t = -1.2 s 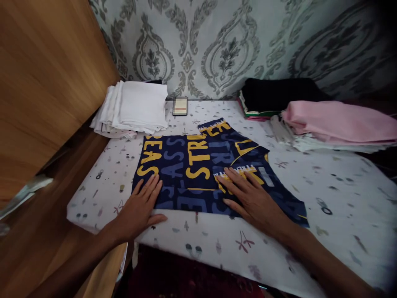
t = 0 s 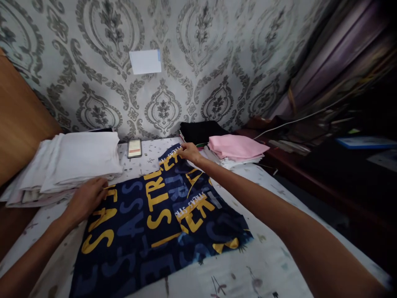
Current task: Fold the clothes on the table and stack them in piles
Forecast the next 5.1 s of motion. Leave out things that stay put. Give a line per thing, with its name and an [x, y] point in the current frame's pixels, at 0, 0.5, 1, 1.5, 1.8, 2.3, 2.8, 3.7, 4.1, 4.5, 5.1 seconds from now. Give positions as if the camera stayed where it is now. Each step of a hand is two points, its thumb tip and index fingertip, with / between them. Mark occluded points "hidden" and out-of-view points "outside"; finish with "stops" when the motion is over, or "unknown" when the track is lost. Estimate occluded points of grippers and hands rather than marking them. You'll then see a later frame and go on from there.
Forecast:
navy shirt with yellow lettering: [158, 219] [155, 232] [156, 231] [163, 227] [168, 225] [163, 223] [163, 224] [154, 228] [152, 229] [159, 225] [160, 222]
left hand: [107, 187]/[106, 191] [96, 213]/[103, 210] [96, 213]/[100, 212] [98, 219]/[98, 215] [127, 205]/[128, 190] [113, 219]/[109, 200] [124, 237]/[117, 213] [115, 220]/[111, 200] [109, 221]/[107, 201] [92, 203]/[98, 193] [99, 206]/[92, 208]
right hand: [178, 152]/[180, 154] [208, 200]/[200, 198] [212, 201]/[203, 200] [216, 205]/[205, 203] [186, 181]/[183, 172] [181, 187]/[181, 173] [181, 187]/[179, 174] [177, 193]/[178, 179] [184, 184]/[189, 173] [182, 215]/[176, 205] outside

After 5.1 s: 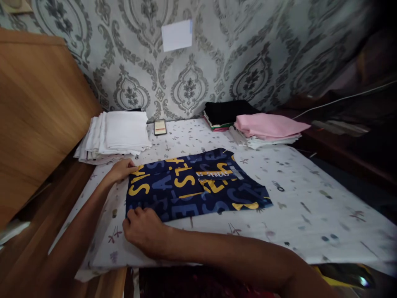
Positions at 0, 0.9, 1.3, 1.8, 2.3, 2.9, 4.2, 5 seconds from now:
navy shirt with yellow lettering: [186, 184] [209, 184] stops
left hand: [138, 168]/[133, 169] [197, 156]/[191, 157] [198, 153]/[193, 156] [201, 174]/[202, 165] [187, 168]/[193, 161] [172, 157]/[173, 155] [165, 226]/[174, 220] [167, 185]/[162, 181]
right hand: [132, 227]/[130, 226] [209, 212]/[208, 207] [211, 207]/[207, 194] [212, 204]/[209, 195] [193, 181]/[186, 172] [183, 171]/[184, 160] [182, 173]/[183, 161] [176, 182]/[175, 167]

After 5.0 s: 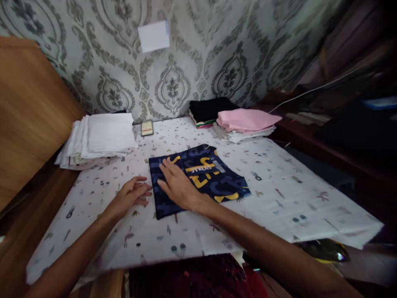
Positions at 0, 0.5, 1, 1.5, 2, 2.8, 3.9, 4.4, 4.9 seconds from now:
navy shirt with yellow lettering: [192, 178] [192, 179] [216, 175] [215, 177] [214, 179] [211, 177] [211, 173] stops
left hand: [149, 183]/[146, 180] [163, 172]/[155, 173] [218, 158]/[219, 153] [226, 166]/[222, 156] [220, 167]/[220, 165] [192, 144]/[188, 146] [203, 207]/[212, 203] [204, 206]/[208, 206] [203, 206]/[209, 202]
right hand: [158, 180]/[159, 165] [172, 165]/[168, 159] [231, 148]/[214, 152] [235, 146]/[218, 148] [206, 149]/[199, 143] [199, 155]/[202, 146] [190, 158]/[189, 150] stops

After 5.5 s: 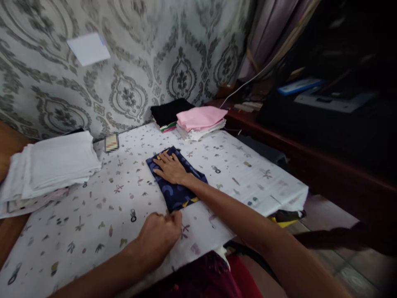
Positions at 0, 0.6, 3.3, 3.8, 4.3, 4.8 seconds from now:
navy shirt with yellow lettering: [176, 179] [181, 181] [170, 108] stops
white FILA T-shirt: [63, 161] [63, 161] [63, 161] [63, 161] [67, 156] [86, 157]
left hand: [167, 226]/[175, 218] [172, 189]/[169, 192] unknown
right hand: [153, 169]/[154, 159] [164, 162]/[160, 154] [180, 102]/[181, 97] [171, 111]/[170, 111] [132, 158]/[128, 160] [86, 176]/[81, 166]

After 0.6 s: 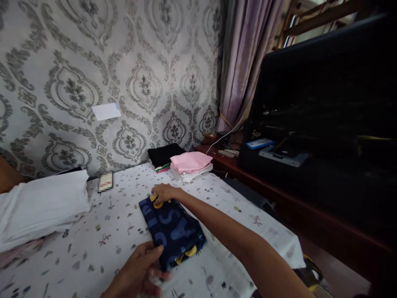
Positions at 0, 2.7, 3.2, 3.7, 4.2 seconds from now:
navy shirt with yellow lettering: [172, 229] [164, 152] stops
white FILA T-shirt: [47, 205] [47, 205] [47, 205] [56, 195] [79, 199]
right hand: [156, 205]/[153, 196] [173, 147]/[174, 144] [166, 155]/[165, 155] [125, 201]/[121, 202] [75, 222]/[72, 210]

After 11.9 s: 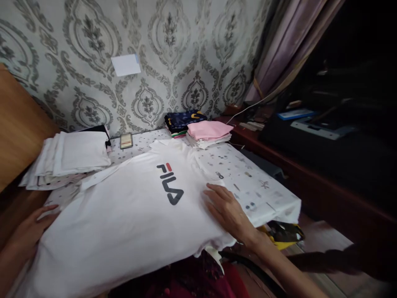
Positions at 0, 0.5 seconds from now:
white FILA T-shirt: [140, 219] [145, 207]
right hand: [210, 202]/[204, 196] [197, 196]/[193, 189]

